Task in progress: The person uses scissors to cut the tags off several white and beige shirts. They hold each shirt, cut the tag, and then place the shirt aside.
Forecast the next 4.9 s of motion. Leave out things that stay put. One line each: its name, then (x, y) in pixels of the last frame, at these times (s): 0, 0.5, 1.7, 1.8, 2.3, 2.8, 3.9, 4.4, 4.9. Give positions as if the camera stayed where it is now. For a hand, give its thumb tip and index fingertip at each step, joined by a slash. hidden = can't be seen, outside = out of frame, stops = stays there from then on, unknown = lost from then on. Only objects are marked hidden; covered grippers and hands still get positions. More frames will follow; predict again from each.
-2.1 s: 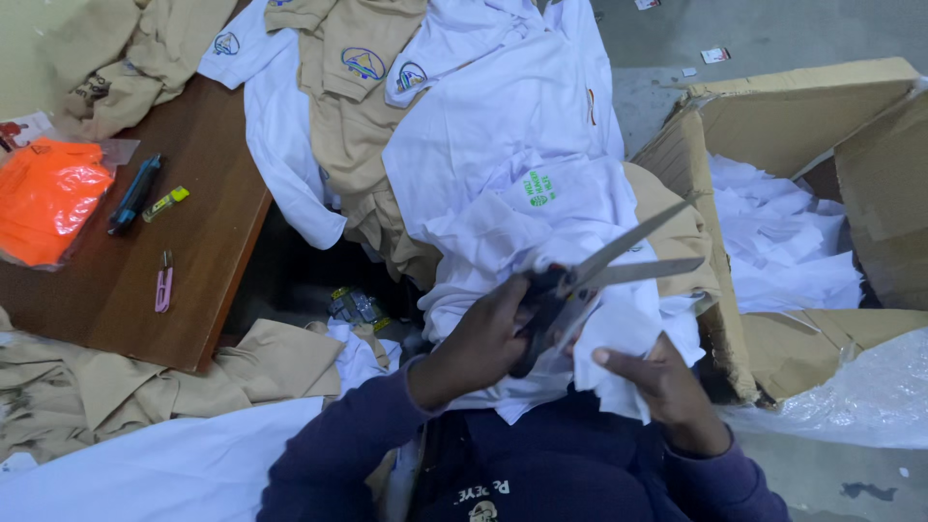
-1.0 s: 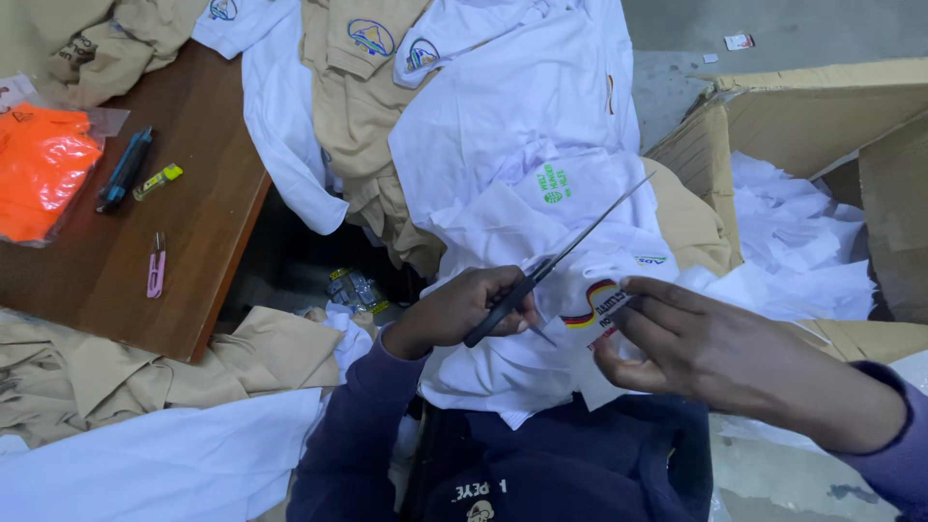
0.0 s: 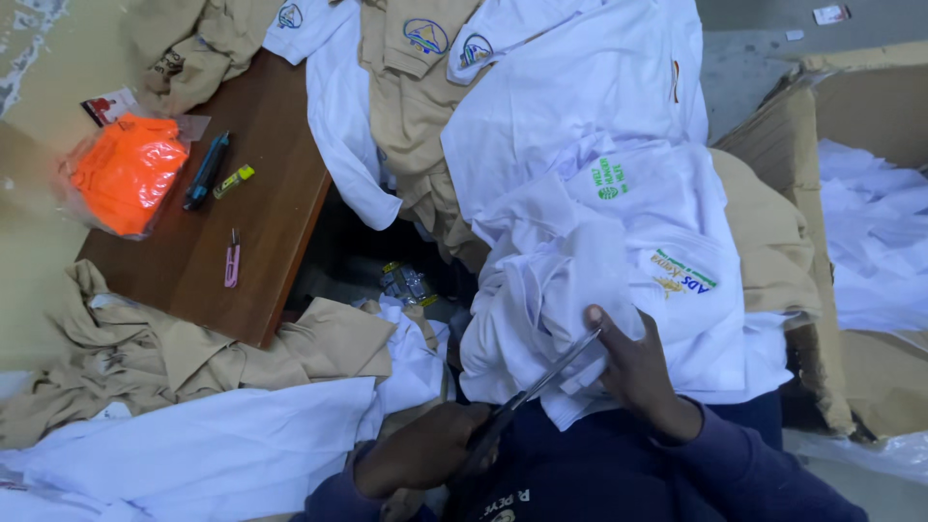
large black-handled scissors: (515, 403) (469, 423) (509, 382) (513, 374) (485, 368) (483, 399) (476, 399) (468, 410) (465, 434)
white shirt with ADS Kenya logo: (594, 297) (575, 301) (579, 300) (578, 302) (592, 308) (580, 302) stops
white backing scrap: (602, 297) (584, 345) (569, 363) (556, 369) (558, 411) (525, 382) (552, 408) (560, 410) (563, 413)
left hand: (487, 454)/(491, 450) (427, 481)/(424, 470) (496, 431)/(485, 420) (497, 426)/(490, 407) (423, 397)/(431, 374) (457, 452)/(448, 447) (436, 445)/(430, 445) (408, 453)/(415, 440) (430, 481)/(413, 502)
right hand: (588, 307)/(574, 327) (583, 336)/(560, 335) (544, 393)/(577, 409) (532, 397)/(534, 393) (570, 384)/(564, 362) (510, 393)/(522, 399) (565, 303)/(532, 348) (520, 378)/(533, 384) (552, 358)/(554, 366)

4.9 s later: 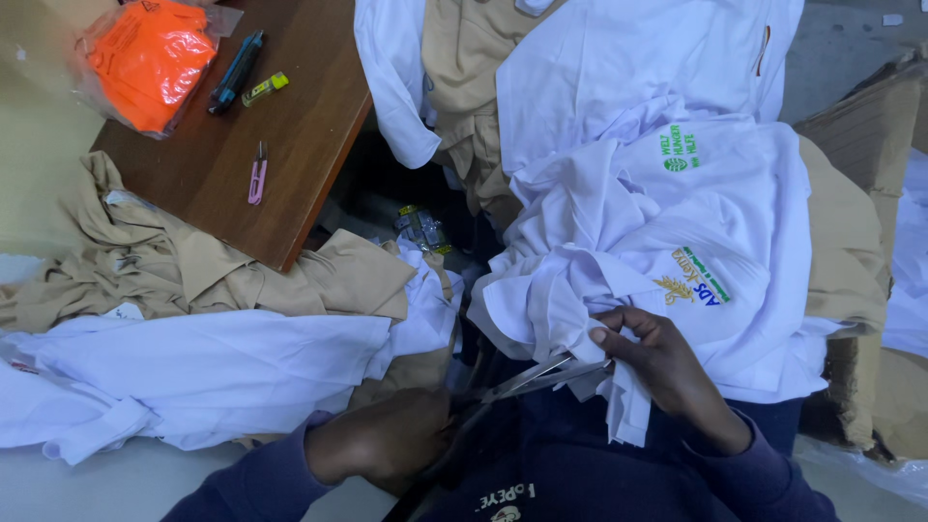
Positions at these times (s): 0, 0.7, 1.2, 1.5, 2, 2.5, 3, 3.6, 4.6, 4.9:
large black-handled scissors: (493, 394) (525, 379) (512, 272) (581, 245) (601, 225) (634, 202) (602, 228) (654, 247) (667, 237) (685, 244)
white shirt with ADS Kenya logo: (631, 276) (628, 277) (631, 286) (646, 289) (648, 287) (689, 278) (678, 277) (674, 299) (683, 297) (692, 299)
white backing scrap: (619, 394) (595, 406) (746, 388) (854, 367) outside outside hidden hidden hidden hidden
left hand: (453, 434)/(434, 452) (484, 424)/(475, 423) (523, 315)/(513, 286) (590, 300)/(558, 279) (614, 284)/(583, 265) (668, 259)/(636, 235) (645, 307)/(636, 265) (678, 340)/(673, 317) (672, 286)/(650, 270) (706, 340)/(697, 301)
right hand: (593, 333)/(592, 340) (578, 360)/(591, 367) (725, 350)/(740, 355) outside (710, 308)/(749, 272) (692, 285)/(705, 286) (645, 358)/(645, 355) (725, 315)/(740, 338) (906, 331)/(898, 305) (849, 263)/(868, 247)

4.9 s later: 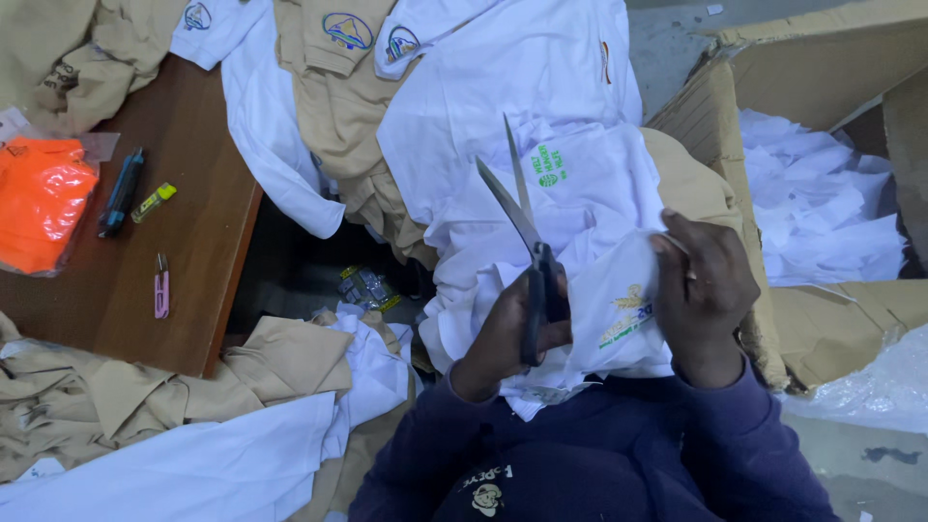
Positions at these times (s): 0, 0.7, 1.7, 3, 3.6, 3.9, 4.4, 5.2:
large black-handled scissors: (538, 251) (450, 258) (548, 273) (535, 243) (507, 232) (516, 213) (576, 152) (507, 396)
white shirt with ADS Kenya logo: (558, 297) (557, 307) (561, 300) (557, 298) (551, 296) (551, 294) (557, 300) (545, 282)
white backing scrap: (621, 304) (607, 330) (639, 265) (631, 260) (611, 266) (600, 278) (591, 285) (619, 229)
left hand: (577, 331)/(564, 298) (543, 294)/(523, 281) (597, 343)/(579, 315) (599, 299)/(568, 270) (554, 281)/(533, 266) (553, 279)/(535, 251) (566, 241)/(564, 215) (497, 447)/(493, 436)
right hand: (666, 233)/(672, 218) (678, 300)/(668, 287) (644, 322)/(652, 343) (621, 293)/(615, 310) (630, 278)/(620, 297) (619, 307)/(604, 321) (605, 313)/(602, 316) (607, 268)/(591, 266)

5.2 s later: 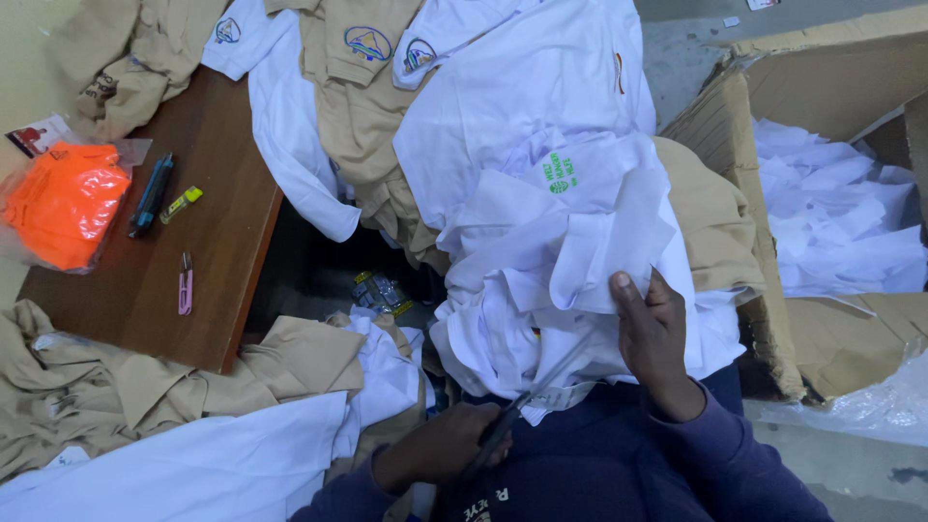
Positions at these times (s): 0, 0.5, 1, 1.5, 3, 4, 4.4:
large black-handled scissors: (519, 402) (534, 359) (536, 357) (542, 342) (509, 402) (526, 395) (520, 406)
white backing scrap: (634, 239) (620, 267) (604, 298) (607, 300) (619, 333) (621, 355) (638, 373)
left hand: (508, 452)/(504, 442) (523, 415)/(509, 400) (539, 409)/(520, 387) (539, 394)/(525, 374) (480, 449)/(474, 432) (473, 434)/(474, 418) (456, 416)/(462, 419)
right hand: (621, 277)/(605, 275) (579, 325)/(573, 298) (563, 350)/(555, 352) (568, 351)/(576, 362) (580, 374)/(598, 390) (614, 387)/(614, 338) (623, 358)/(618, 352)

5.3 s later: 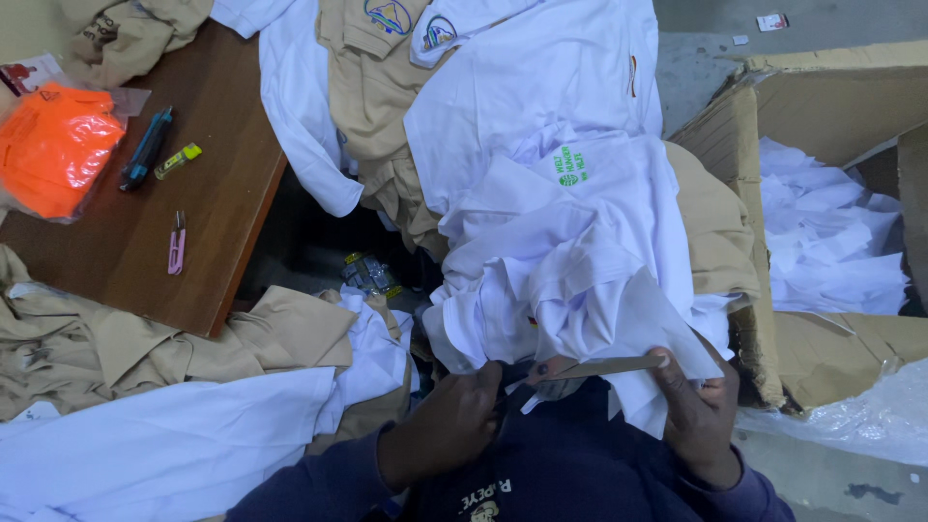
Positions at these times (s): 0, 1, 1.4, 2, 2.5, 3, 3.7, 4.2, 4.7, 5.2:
large black-handled scissors: (534, 377) (527, 377) (507, 373) (510, 389) (536, 385) (512, 267) (492, 265) (481, 264) (537, 230) (534, 225)
white shirt with ADS Kenya logo: (566, 276) (568, 278) (569, 279) (569, 278) (575, 277) (573, 287) (3, 421) (163, 364) stops
white shirt with German cooperation and green logos: (592, 173) (592, 173) (592, 173) (592, 173) (592, 173) (592, 173) (573, 267) (575, 263) (599, 260) (599, 254)
white backing scrap: (655, 355) (621, 378) (621, 384) (613, 394) (608, 404) hidden hidden hidden hidden hidden
left hand: (503, 414)/(498, 393) (486, 406)/(487, 390) (446, 391)/(452, 382) (461, 425)/(462, 414) (493, 414)/(501, 397) (518, 296)/(496, 270) outside (483, 307)/(467, 295) (561, 280)/(550, 267) (557, 248)/(528, 228)
right hand: (657, 352)/(647, 344) (627, 369)/(625, 331) (613, 349)/(610, 350) (603, 369)/(605, 372) (593, 385)/(590, 373) (846, 244)/(889, 283) (604, 245)/(600, 230) (648, 253)/(650, 254) (661, 282)/(668, 274) (649, 282)/(641, 296)

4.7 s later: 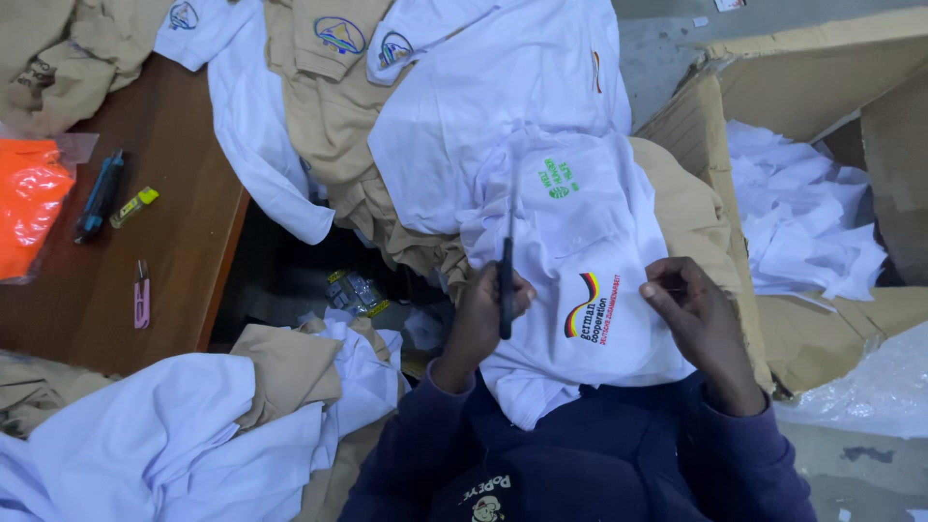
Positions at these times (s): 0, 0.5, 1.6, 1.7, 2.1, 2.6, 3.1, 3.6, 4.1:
large black-handled scissors: (508, 249) (504, 246) (604, 299) (589, 301) (500, 283) (547, 271) (459, 275) (482, 269) (514, 281)
white shirt with German cooperation and green logos: (573, 276) (573, 267) (563, 248) (563, 247) (577, 243) (591, 257) (568, 260) (571, 276) (601, 293)
left hand: (537, 298)/(525, 285) (529, 268)/(498, 249) (623, 380)/(613, 363) (617, 370)/(609, 353) (555, 325)/(549, 313) (561, 289)/(568, 307) (552, 298)/(526, 280) (559, 326)/(539, 315) (563, 342)/(545, 333)
right hand: (637, 290)/(643, 280) (625, 290)/(619, 304) (569, 313)/(560, 316) (568, 306)/(559, 310) (605, 294)/(594, 298) (654, 301)/(639, 304) (678, 259)/(655, 264) (719, 263)/(686, 265) (613, 365)/(622, 377)

